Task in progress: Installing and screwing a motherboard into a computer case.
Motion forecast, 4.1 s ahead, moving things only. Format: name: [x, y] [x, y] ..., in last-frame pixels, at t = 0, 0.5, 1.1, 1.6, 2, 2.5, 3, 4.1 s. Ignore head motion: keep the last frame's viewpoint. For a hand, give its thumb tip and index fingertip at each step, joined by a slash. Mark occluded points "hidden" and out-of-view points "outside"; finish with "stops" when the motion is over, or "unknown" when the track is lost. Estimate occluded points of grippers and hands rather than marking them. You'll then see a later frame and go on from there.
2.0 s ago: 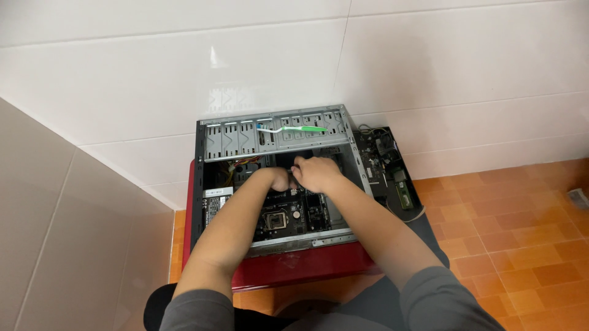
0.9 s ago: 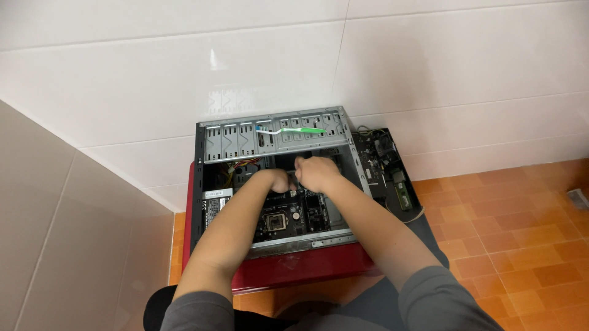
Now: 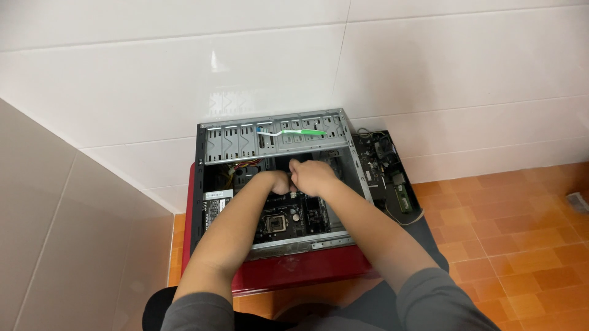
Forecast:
right hand: [294, 173]/[295, 170] [296, 172]/[298, 172] [295, 175]/[293, 171] [292, 173]/[297, 171] [292, 177]/[292, 176] [294, 178]/[290, 173] [294, 174]/[296, 175] [298, 190]/[297, 186]

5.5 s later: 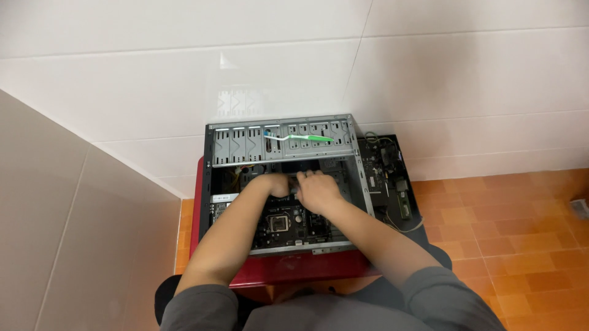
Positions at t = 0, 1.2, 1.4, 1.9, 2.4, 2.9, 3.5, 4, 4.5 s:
left hand: [289, 192]/[286, 191] [288, 192]/[288, 191] [292, 195]/[292, 190] [294, 195]/[294, 187] [298, 193]/[295, 182] [300, 190]/[298, 182] [306, 192]/[299, 182] [304, 192]/[308, 183] [303, 190]/[299, 182]
right hand: [300, 191]/[304, 178] [302, 185]/[300, 176] [300, 183]/[302, 177] [299, 182]/[297, 174] [292, 180]/[298, 174] [297, 172]/[301, 175] [296, 179]/[302, 171] stops

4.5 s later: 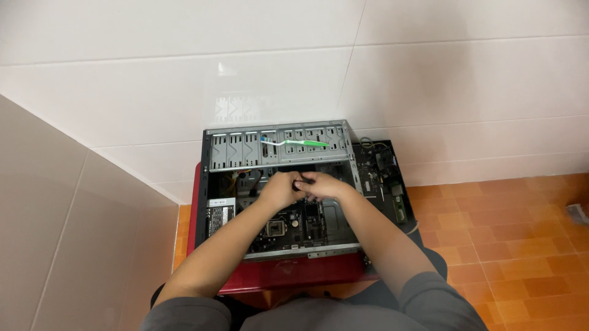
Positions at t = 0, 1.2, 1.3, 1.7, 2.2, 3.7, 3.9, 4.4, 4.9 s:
black-handled screwdriver: [299, 184] [296, 184] [297, 183] [299, 184] [298, 181] [303, 182] [326, 180] [427, 217] [389, 251]
left hand: [303, 194]/[299, 186] [299, 190]/[292, 186] [299, 190]/[292, 187] [297, 187]/[296, 185] [299, 190]/[297, 186] [298, 191]/[301, 184] [307, 192]/[304, 177] [299, 207]/[298, 194] [301, 208]/[297, 195]
right hand: [295, 184]/[304, 175] [296, 183]/[298, 181] [296, 183]/[297, 181] [295, 187]/[299, 185] [295, 180]/[302, 175] [299, 187]/[298, 179] [320, 182]/[316, 166] [413, 220]/[416, 217] [387, 258]/[385, 253]

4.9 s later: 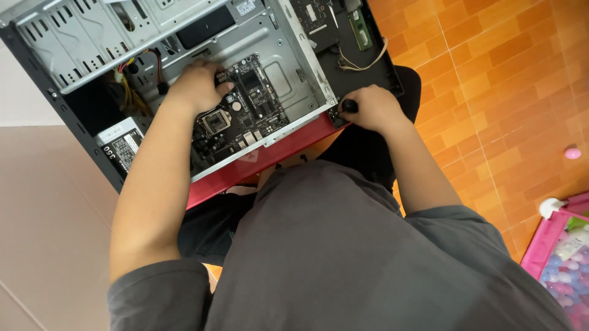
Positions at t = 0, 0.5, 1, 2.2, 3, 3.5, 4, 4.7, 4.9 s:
black-handled screwdriver: [349, 107] [347, 105] [358, 35] [197, 13] outside outside outside stops
small metal screw: hidden hidden hidden hidden [136, 8] [137, 13] [129, 5] [124, 0] [122, 0]
left hand: [229, 87]/[219, 69] [230, 86]/[222, 73] [217, 73]/[217, 59] [139, 17]/[146, 15] [134, 16]/[145, 22] [127, 15]/[138, 15] [119, 8]/outside [119, 6]/outside [117, 6]/outside
right hand: [348, 115]/[345, 111] [340, 115]/[338, 108] [335, 49]/[329, 41] outside outside outside outside outside [160, 2]/outside

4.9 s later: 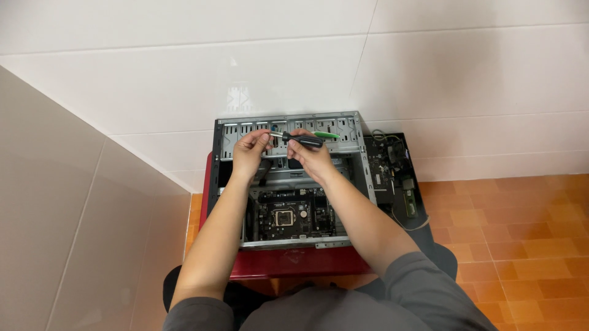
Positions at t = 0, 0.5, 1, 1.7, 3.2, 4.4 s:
black-handled screwdriver: [299, 139] [304, 133] [297, 138] [299, 137] [269, 168] [257, 173]
left hand: [266, 135]/[267, 131] [274, 142]/[274, 137] [269, 141]/[269, 135] [266, 144]/[268, 137] [232, 171]/[233, 161] [254, 185]/[252, 174]
right hand: [291, 140]/[292, 132] [296, 133]/[285, 129] [295, 134]/[280, 129] [295, 135]/[283, 128] [266, 177]/[259, 177] [261, 190]/[265, 191]

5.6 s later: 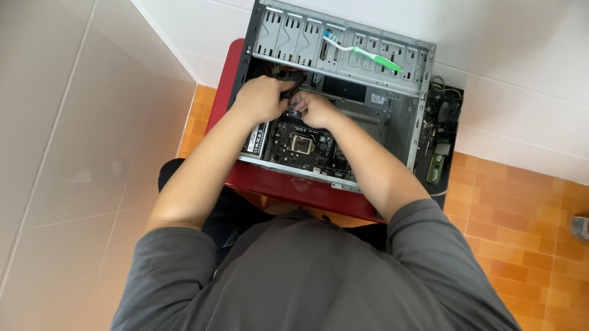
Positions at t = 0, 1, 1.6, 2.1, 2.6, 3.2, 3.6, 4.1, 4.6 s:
left hand: [284, 103]/[288, 87] [279, 109]/[288, 94] [280, 108]/[288, 93] [280, 108]/[287, 95] [279, 106]/[286, 93] [279, 107]/[284, 95] [285, 98]/[278, 91] [284, 96]/[277, 97] [281, 94]/[272, 101]

